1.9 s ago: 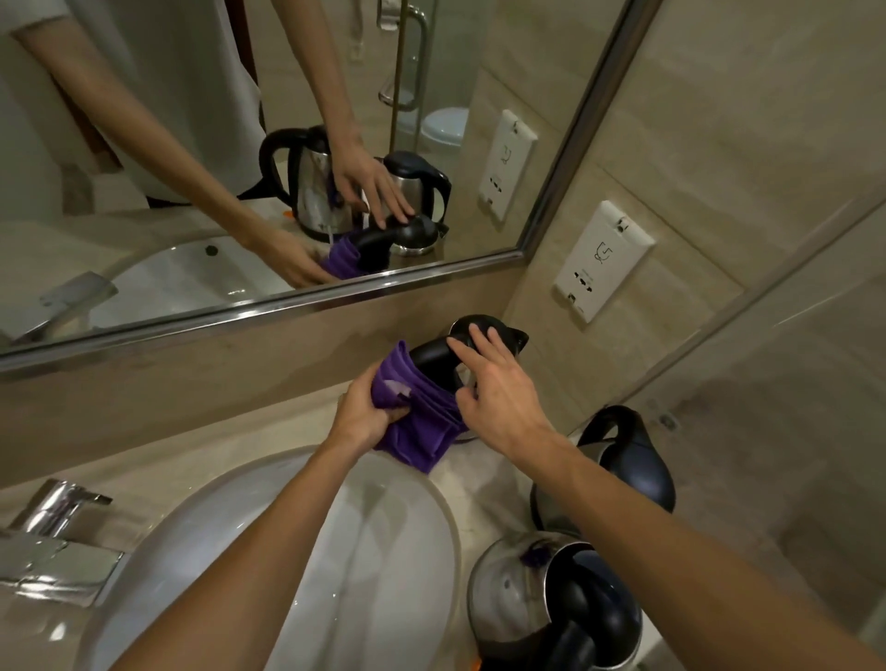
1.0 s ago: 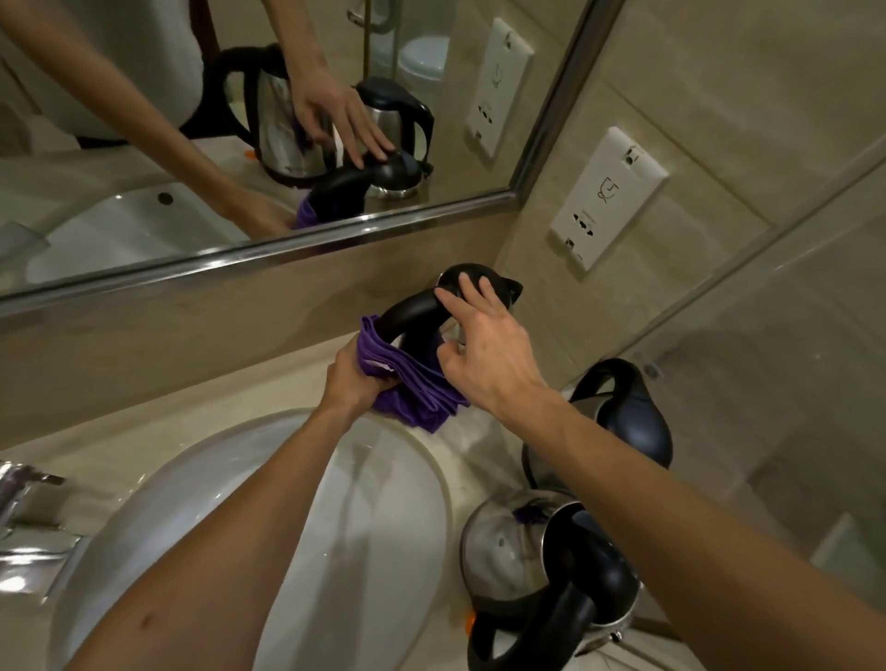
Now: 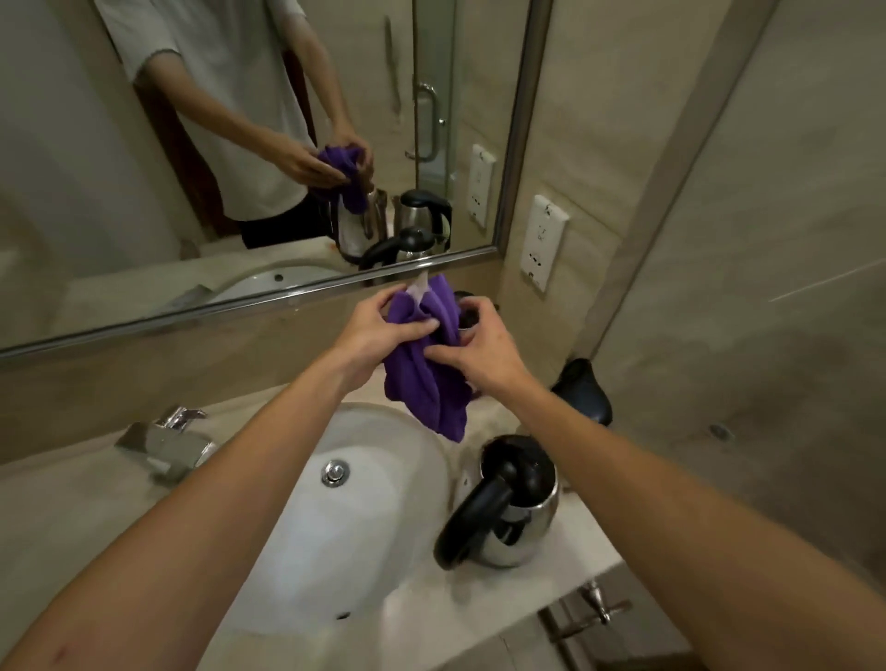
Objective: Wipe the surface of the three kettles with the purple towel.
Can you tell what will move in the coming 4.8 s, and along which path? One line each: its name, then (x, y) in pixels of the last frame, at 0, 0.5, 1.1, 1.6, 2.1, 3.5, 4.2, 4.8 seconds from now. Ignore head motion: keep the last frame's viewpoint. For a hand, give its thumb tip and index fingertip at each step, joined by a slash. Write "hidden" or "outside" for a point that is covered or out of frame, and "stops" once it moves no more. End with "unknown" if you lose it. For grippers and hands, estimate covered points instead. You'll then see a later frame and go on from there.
purple towel: (426, 357) (527, 389) (488, 485) (487, 496) (485, 538) (520, 544) (525, 565) (538, 570)
shiny steel kettle with black handle: (508, 501) (508, 501) (508, 501) (508, 501) (517, 472) (503, 498) stops
left hand: (437, 330)/(415, 290) (528, 455)/(509, 376) (426, 484)/(437, 444) (419, 514)/(438, 469) (450, 508)/(462, 477) (536, 472)/(502, 452) (538, 515)/(499, 448) (537, 516)/(496, 460)
right hand: (424, 354)/(455, 304) (534, 421)/(535, 343) (487, 472)/(510, 417) (462, 522)/(491, 465) (470, 532)/(542, 500) (552, 502)/(565, 494) (553, 513)/(540, 514) (558, 509)/(526, 521)

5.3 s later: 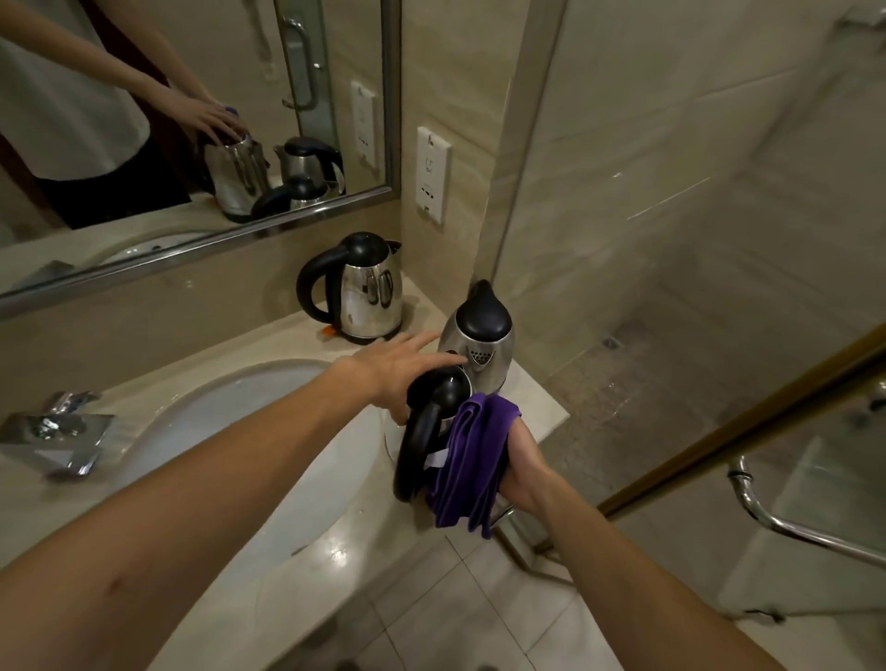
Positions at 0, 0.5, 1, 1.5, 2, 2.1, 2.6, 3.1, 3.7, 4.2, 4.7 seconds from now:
purple towel: (473, 459) (462, 453) (470, 428) (486, 424) (492, 418) (494, 418) (519, 427) (490, 412) (484, 435) (477, 443) (463, 445)
shiny steel kettle with black handle: (429, 422) (424, 421) (430, 424) (438, 420) (438, 420) (436, 423) (446, 424) (442, 420) (444, 419) (443, 415) (447, 412)
left hand: (402, 418)/(463, 353) (408, 421)/(466, 376) (443, 429)/(452, 363) (464, 427)/(436, 367) (455, 419)/(435, 352) (445, 428)/(455, 354) (453, 426)/(451, 365) (455, 421)/(436, 356) stops
right hand: (481, 402)/(462, 421) (479, 407)/(472, 401) (451, 465)/(460, 400) (472, 450)/(486, 392) (491, 441)/(490, 385) (491, 437)/(491, 383) (491, 430)/(522, 397) (479, 415)/(503, 373) (472, 442)/(488, 400) (441, 446)/(473, 405) (422, 464)/(472, 409)

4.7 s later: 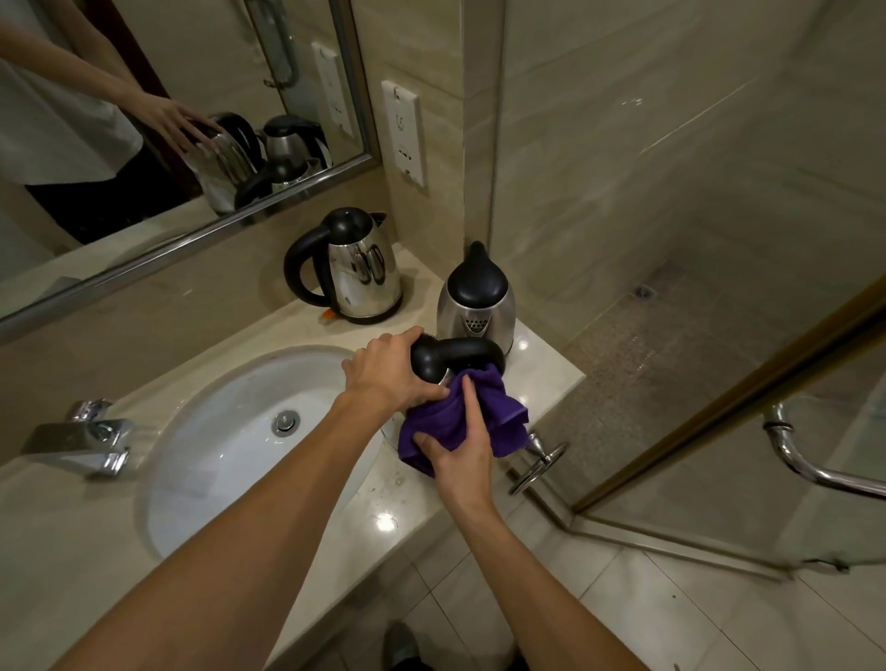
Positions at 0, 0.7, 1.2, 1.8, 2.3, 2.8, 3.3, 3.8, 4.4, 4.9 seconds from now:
purple towel: (460, 419) (451, 433) (436, 455) (443, 451) (445, 458) (450, 460) (460, 455) (455, 470) (482, 383) (489, 392)
right hand: (418, 441)/(467, 381) (416, 440)/(464, 388) (436, 428)/(458, 388) (442, 421)/(458, 384) (436, 425)/(452, 387) (443, 421)/(459, 385) (447, 427)/(447, 401) (435, 442)/(444, 416) (457, 363)/(465, 326) (471, 358)/(478, 332)

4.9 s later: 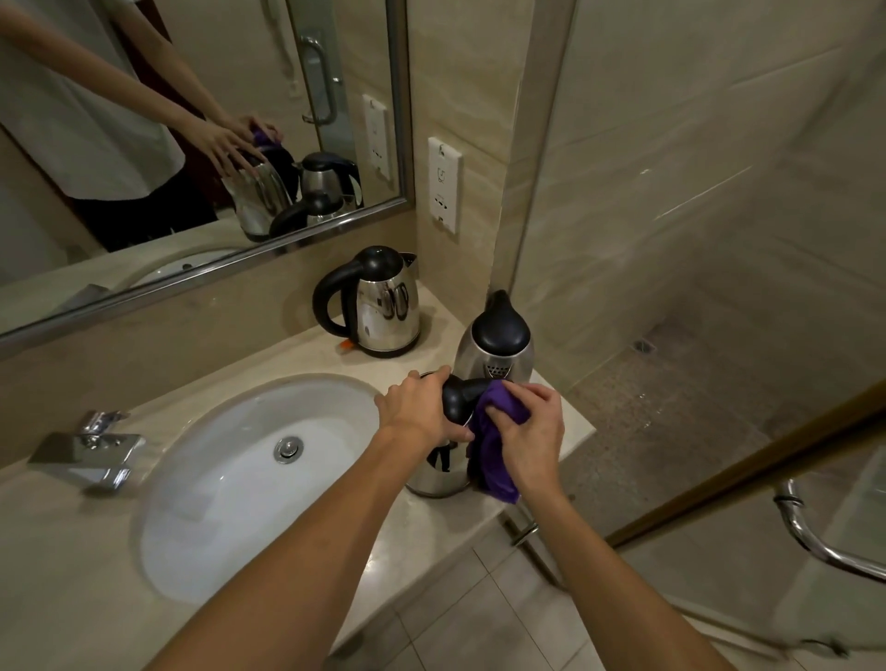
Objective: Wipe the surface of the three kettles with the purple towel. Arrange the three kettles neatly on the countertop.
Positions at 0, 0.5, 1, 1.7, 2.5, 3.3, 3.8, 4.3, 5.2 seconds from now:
purple towel: (494, 436) (496, 449) (483, 468) (451, 512) (166, 539) (36, 627) stops
shiny steel kettle with black handle: (446, 440) (448, 437) (447, 436) (441, 412) stops
left hand: (475, 436)/(445, 368) (479, 431)/(444, 366) (481, 431)/(444, 365) (385, 393)/(371, 357) outside (58, 513)/(77, 464) (369, 378)/(370, 341) (391, 363)/(384, 343) (523, 360)/(474, 305)
right hand: (496, 407)/(504, 381) (490, 423)/(504, 406) (487, 435)/(497, 414) (431, 505)/(425, 473) outside (142, 449)/(133, 434) (457, 310)/(448, 298) (535, 325)/(483, 304) (531, 342)/(509, 295)

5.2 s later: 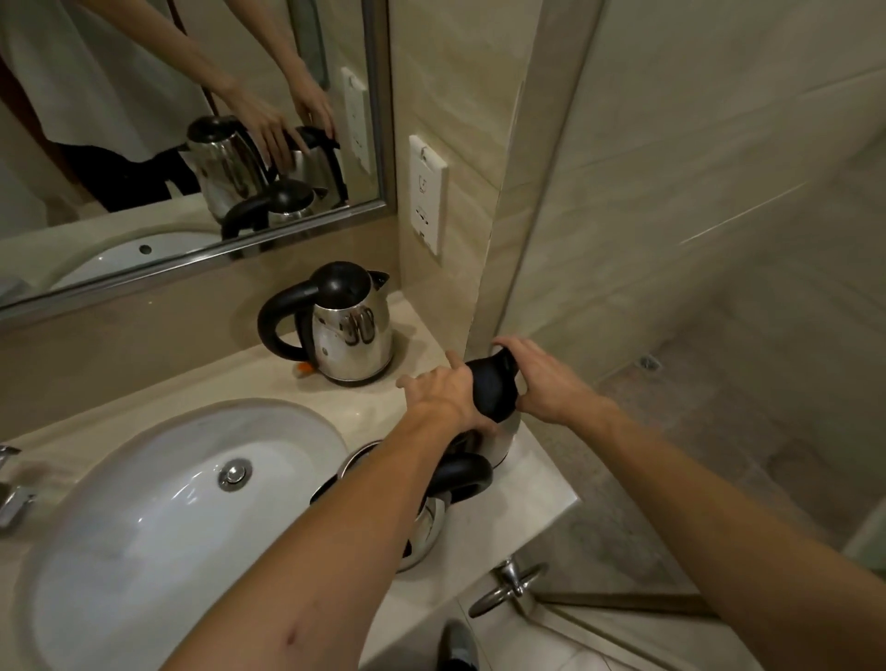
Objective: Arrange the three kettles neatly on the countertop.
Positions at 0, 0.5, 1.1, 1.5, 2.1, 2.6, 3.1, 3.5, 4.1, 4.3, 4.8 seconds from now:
shiny steel kettle with black handle: (343, 327) (343, 327) (347, 324) (352, 325) (365, 325) (358, 322) (356, 322) (349, 330) (357, 314) stops
brushed steel kettle with black lid: (487, 405) (452, 403) (442, 404) stops
left hand: (498, 430)/(449, 348) (443, 415)/(419, 355) (317, 334)/(276, 282) (314, 350)/(293, 318) (327, 361)/(306, 297) (280, 352)/(282, 305) (327, 334)/(301, 265) (340, 334)/(329, 259) (372, 307)/(314, 257) (367, 314)/(319, 253) (425, 407)/(402, 339)
right hand: (513, 402)/(493, 339) (478, 411)/(482, 349) (469, 421)/(479, 347) (462, 424)/(479, 342) (367, 333)/(388, 301) (313, 323)/(395, 271) (346, 336)/(386, 253) (366, 337)/(347, 254) (401, 285)/(370, 233) (409, 289)/(392, 241) (470, 380)/(453, 328)

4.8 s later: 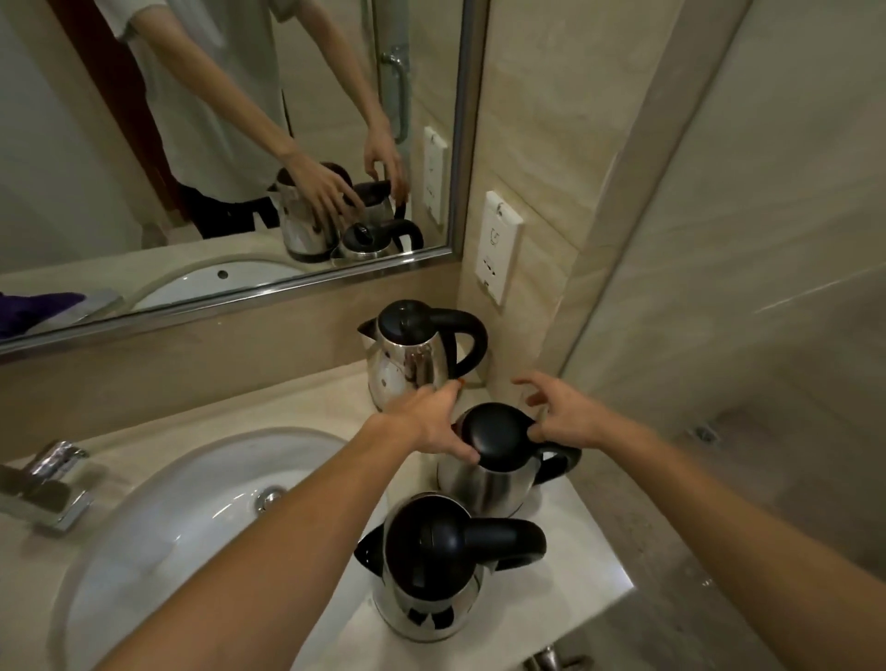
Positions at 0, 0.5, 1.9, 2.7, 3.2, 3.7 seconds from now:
brushed steel kettle with black lid: (493, 457) (484, 453) (437, 438) stops
shiny steel kettle with black handle: (429, 564) (429, 564) (429, 564) (436, 550) (440, 540) (449, 538)
left hand: (479, 462)/(458, 387) (482, 470)/(455, 402) (436, 486)/(399, 428) (417, 642)/(377, 519) (439, 609)/(385, 503) (454, 599)/(400, 501)
right hand: (527, 438)/(511, 380) (524, 471)/(512, 385) (471, 434)/(471, 381) (456, 618)/(477, 483) (469, 590)/(478, 461) (484, 585)/(489, 461)

